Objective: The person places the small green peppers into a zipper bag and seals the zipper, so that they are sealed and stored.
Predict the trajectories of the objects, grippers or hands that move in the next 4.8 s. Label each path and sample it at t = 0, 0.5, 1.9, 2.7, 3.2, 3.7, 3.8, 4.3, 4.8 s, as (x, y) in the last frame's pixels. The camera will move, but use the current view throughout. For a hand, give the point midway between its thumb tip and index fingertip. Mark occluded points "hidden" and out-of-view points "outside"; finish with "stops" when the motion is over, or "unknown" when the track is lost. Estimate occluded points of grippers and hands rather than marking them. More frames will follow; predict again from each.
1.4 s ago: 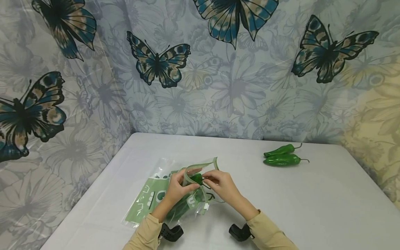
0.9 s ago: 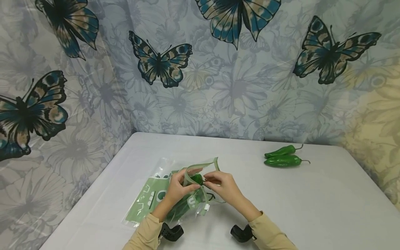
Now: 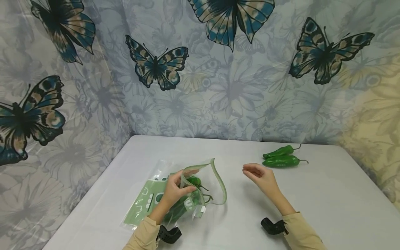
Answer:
right hand: (250, 171) (288, 160) (308, 159) (302, 160) (304, 162) (296, 163) (296, 164) (299, 164) (300, 165)

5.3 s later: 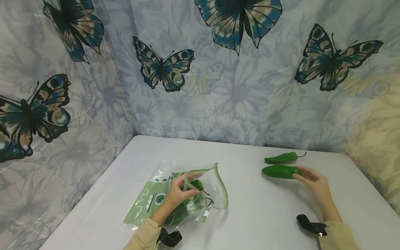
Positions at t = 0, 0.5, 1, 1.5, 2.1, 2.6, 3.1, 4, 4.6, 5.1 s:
small green pepper: (282, 172) (271, 172) (258, 173) (245, 177) (234, 182) (225, 183) (218, 181) (209, 179) (205, 179) (203, 180)
right hand: (302, 171) (292, 168) (278, 168) (268, 174) (253, 181) (242, 183) (237, 182) (224, 180) (220, 180) (218, 181)

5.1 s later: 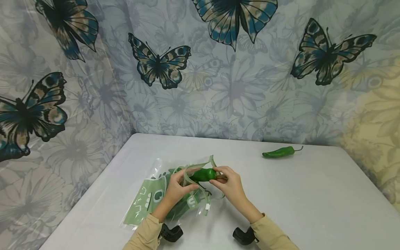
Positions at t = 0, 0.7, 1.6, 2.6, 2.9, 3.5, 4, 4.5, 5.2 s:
small green pepper: (202, 176) (195, 178) (193, 180) stops
right hand: (217, 176) (211, 178) (205, 180) (216, 181) (236, 172) (273, 159) (282, 150) (292, 146) (300, 150)

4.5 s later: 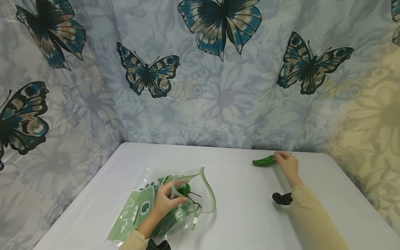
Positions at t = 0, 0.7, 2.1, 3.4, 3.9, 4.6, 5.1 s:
small green pepper: (268, 160) (268, 159) (268, 159) (263, 164) (264, 166) (259, 169) (241, 170)
right hand: (281, 153) (289, 157) (286, 158) (284, 166) (285, 171) (282, 172) (266, 173)

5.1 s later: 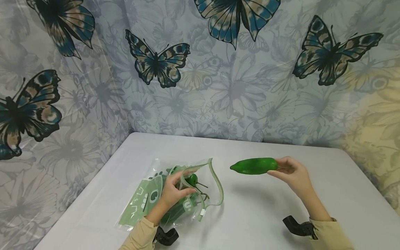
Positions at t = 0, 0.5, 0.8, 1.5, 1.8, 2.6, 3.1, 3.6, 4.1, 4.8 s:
small green pepper: (255, 166) (237, 173) (224, 174) (208, 173) (203, 175) (198, 179) (197, 180) (195, 181) (193, 182) (190, 183)
right hand: (278, 168) (259, 175) (245, 176) (228, 175) (221, 176) (212, 179) (211, 180) (208, 182) (204, 183) (197, 185)

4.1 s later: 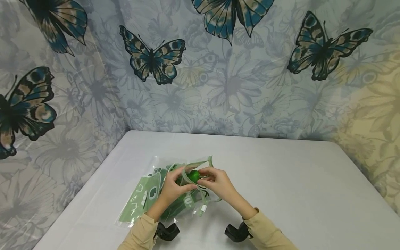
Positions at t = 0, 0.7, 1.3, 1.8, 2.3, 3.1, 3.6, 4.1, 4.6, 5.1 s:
clear zipper bag with green cartoon print: (168, 190) (167, 190) (168, 190) (168, 191) (169, 191) (175, 196) (179, 198) stops
small green pepper: (192, 177) (189, 178) (186, 178) (184, 179) hidden hidden hidden hidden hidden hidden
left hand: (201, 177) (200, 177) (201, 178) (201, 178) (203, 178) (217, 185) (228, 195) (230, 206) (230, 229) (231, 228)
right hand: (203, 178) (196, 180) (195, 179) (194, 180) (202, 181) (232, 191) (237, 196) (239, 200) (242, 208) (241, 218)

